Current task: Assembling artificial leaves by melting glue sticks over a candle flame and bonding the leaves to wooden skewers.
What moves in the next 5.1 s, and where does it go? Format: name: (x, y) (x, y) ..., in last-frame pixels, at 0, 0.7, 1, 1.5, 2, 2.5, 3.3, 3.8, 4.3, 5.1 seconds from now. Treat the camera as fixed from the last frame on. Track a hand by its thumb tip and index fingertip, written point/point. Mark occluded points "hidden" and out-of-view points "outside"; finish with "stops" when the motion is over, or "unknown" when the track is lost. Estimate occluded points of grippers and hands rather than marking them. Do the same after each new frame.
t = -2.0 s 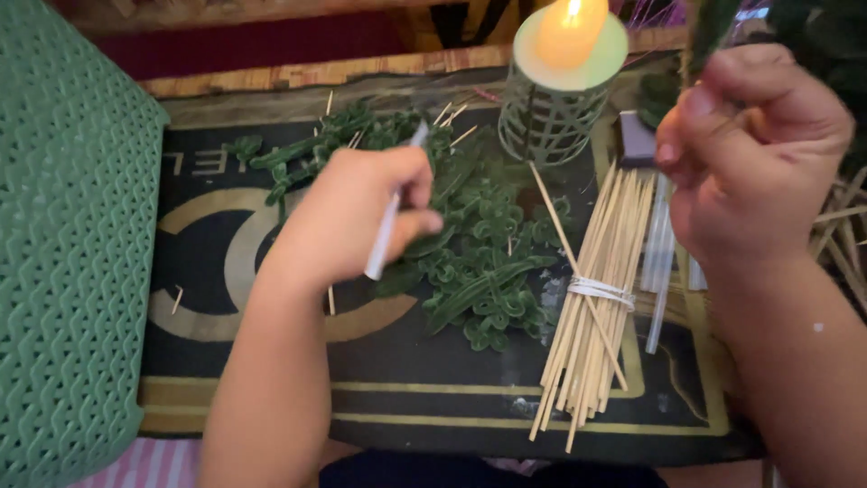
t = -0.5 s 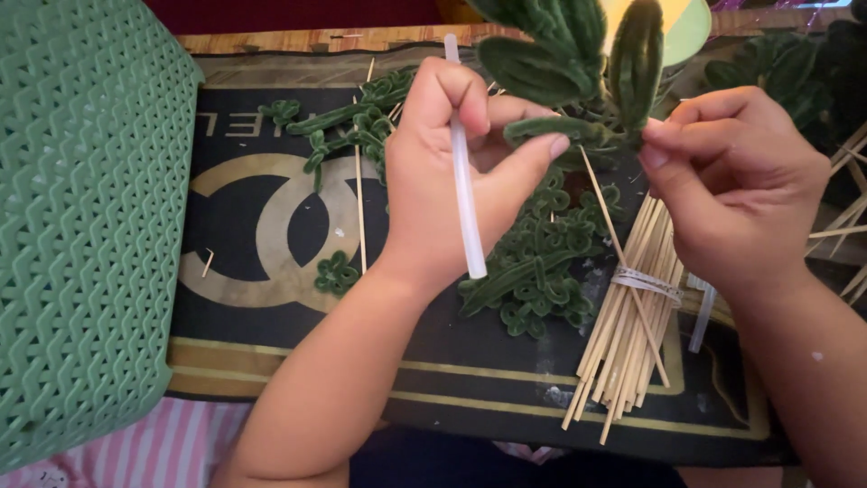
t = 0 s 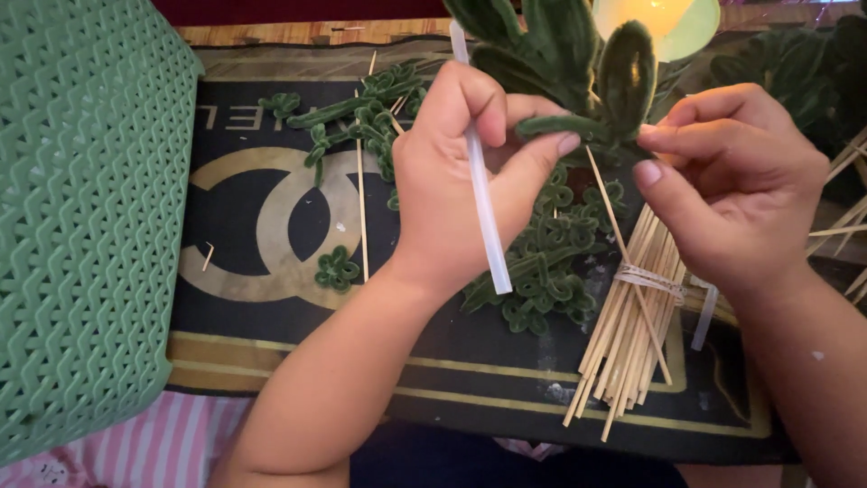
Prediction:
translucent glue stick: (478, 160) (499, 176) (498, 168) (504, 165) (510, 168) (507, 172) (480, 147) (570, 200) (588, 201) (485, 172)
green artificial leaf sprig: (576, 81) (595, 80) (589, 80) (596, 85) (603, 84) (634, 78) (600, 87) (629, 191) (623, 153) (613, 85)
left hand: (568, 135)/(494, 140) (593, 137)/(511, 158) (596, 134)/(510, 143) (579, 128)/(514, 154) (585, 130)/(521, 157) (590, 131)/(517, 155) (587, 159)/(510, 107) (610, 190)/(594, 204) (583, 196)/(605, 194) (573, 131)/(501, 181)
right hand: (640, 158)/(649, 139) (631, 142)/(674, 157) (631, 135)/(673, 153) (643, 136)/(677, 131) (654, 132)/(683, 116) (671, 132)/(713, 143) (641, 147)/(748, 130) (599, 194)/(691, 98) (611, 227)/(637, 124) (661, 142)/(716, 134)

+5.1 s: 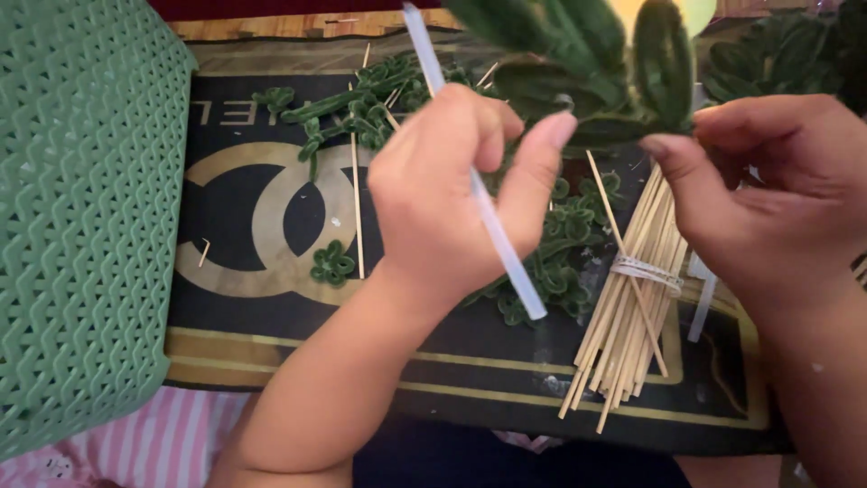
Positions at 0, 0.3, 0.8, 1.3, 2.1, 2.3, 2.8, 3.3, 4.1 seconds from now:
translucent glue stick: (470, 165) (508, 171) (505, 182) (510, 186) (500, 169) (494, 164) (494, 161) (488, 161) (486, 159)
green artificial leaf sprig: (603, 75) (631, 65) (621, 68) (620, 69) (614, 72) (604, 71) (598, 68) stops
left hand: (558, 122)/(486, 174) (579, 135)/(517, 170) (586, 142)/(531, 188) (590, 142)/(533, 186) (575, 128)/(511, 156) (564, 121)/(503, 148) (565, 116)/(502, 144) (560, 115)/(496, 146) (555, 117)/(490, 143)
right hand: (655, 133)/(711, 124) (667, 123)/(721, 111) (650, 129)/(691, 119) (663, 131)/(679, 124) (629, 144)/(665, 136) (620, 142)/(660, 140) (631, 117)/(664, 122) (637, 117)/(661, 121) (642, 107)/(659, 110)

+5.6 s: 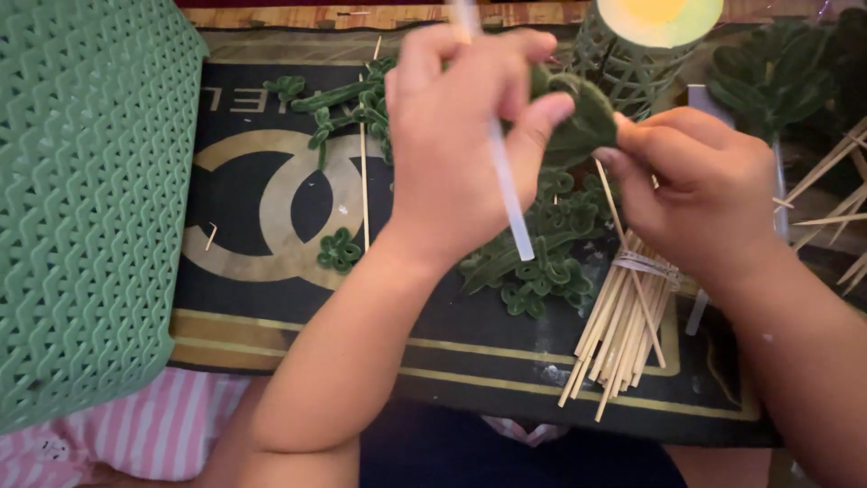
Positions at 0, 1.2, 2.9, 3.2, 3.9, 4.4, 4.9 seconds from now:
translucent glue stick: (494, 133) (528, 157) (470, 134) (669, 318) (673, 298) (556, 177) (446, 79)
green artificial leaf sprig: (569, 115) (605, 58) hidden hidden hidden hidden hidden
left hand: (552, 112)/(503, 117) (563, 114)/(538, 147) (532, 84)/(504, 131) (738, 361)/(688, 307) (707, 312)/(686, 293) (656, 188)/(592, 169) (436, 46)/outside
right hand: (605, 147)/(616, 136) (650, 122)/(658, 120) unknown

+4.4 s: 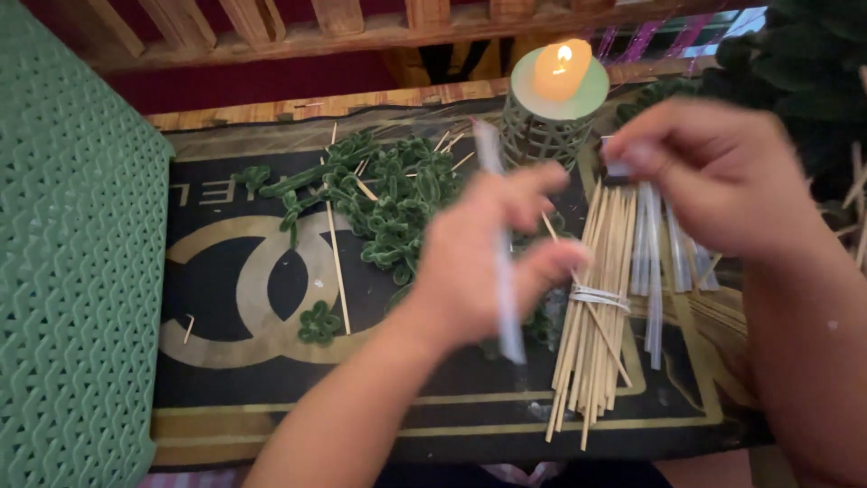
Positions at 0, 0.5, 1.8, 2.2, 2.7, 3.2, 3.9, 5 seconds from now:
translucent glue stick: (501, 244) (397, 178) (351, 172) (363, 164) (232, 147) (410, 193) (352, 180) (338, 152)
wooden skewer: (580, 287) (580, 287) (624, 158) (682, 133) (672, 138) (595, 174) (566, 225) (567, 230)
left hand: (580, 247)/(530, 231) (384, 167)/(432, 98) (344, 147)/(382, 94) (306, 163)/(393, 125) (236, 121)/(265, 92) (407, 208)/(422, 202) (357, 202)/(380, 183) (385, 152)/(363, 149)
right hand: (630, 150)/(613, 151) (604, 258)/(558, 271) (606, 193)/(598, 181) (698, 125)/(733, 66) (655, 149)/(655, 120) (583, 240)/(588, 122) (576, 267)/(542, 156) (575, 255)/(534, 172)

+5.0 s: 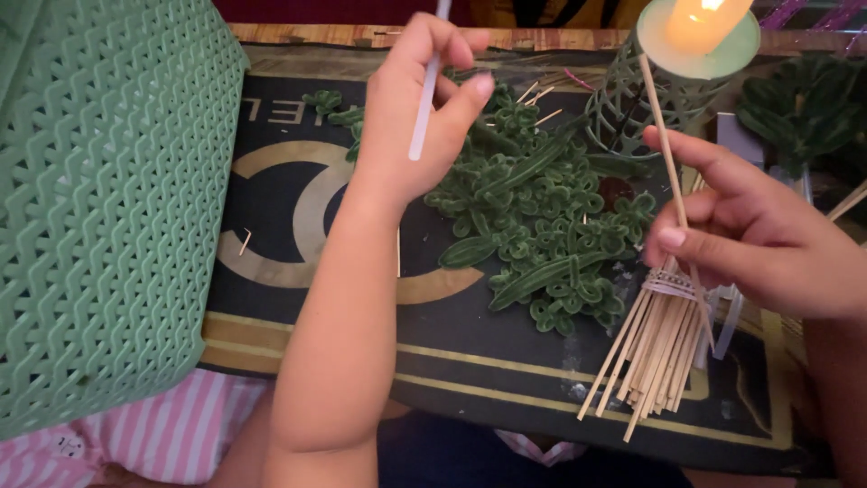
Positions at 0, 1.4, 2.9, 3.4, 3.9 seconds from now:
translucent glue stick: (431, 75) outside outside stops
wooden skewer: (679, 203) (741, 168) (764, 181) (756, 183) (755, 184)
left hand: (481, 83)/(459, 74) outside outside outside outside
right hand: (669, 237)/(641, 135) (738, 148)/(745, 64) (749, 130)/(736, 91) (745, 132)/(727, 99) (744, 132)/(725, 98)

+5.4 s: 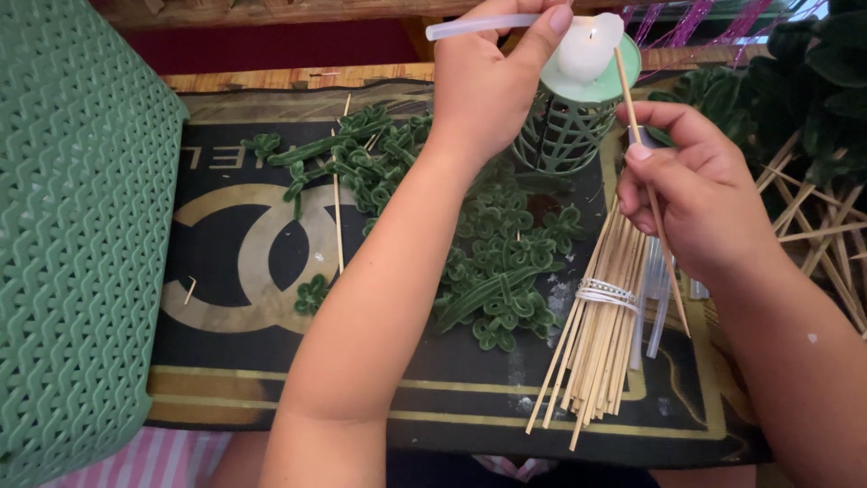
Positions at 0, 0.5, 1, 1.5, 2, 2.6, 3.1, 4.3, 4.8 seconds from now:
translucent glue stick: (507, 22) (506, 22) (506, 23) (505, 23) (502, 23) (495, 11) (533, 49) (542, 51) (549, 56)
left hand: (559, 13)/(567, 8) (559, 13)/(567, 7) (561, 13)/(566, 11) (561, 14)/(567, 10) (558, 13)/(566, 4) (588, 20)/(579, 27) (592, 52)/(589, 52) (604, 72)/(591, 81) (617, 71)/(602, 80)
right hand: (633, 148)/(616, 115) (632, 149)/(614, 118) (632, 149)/(613, 117) (632, 149)/(613, 117) (630, 150)/(612, 118) (636, 147)/(620, 114) (635, 148)/(620, 112) (640, 149)/(634, 106) (645, 148)/(644, 104)

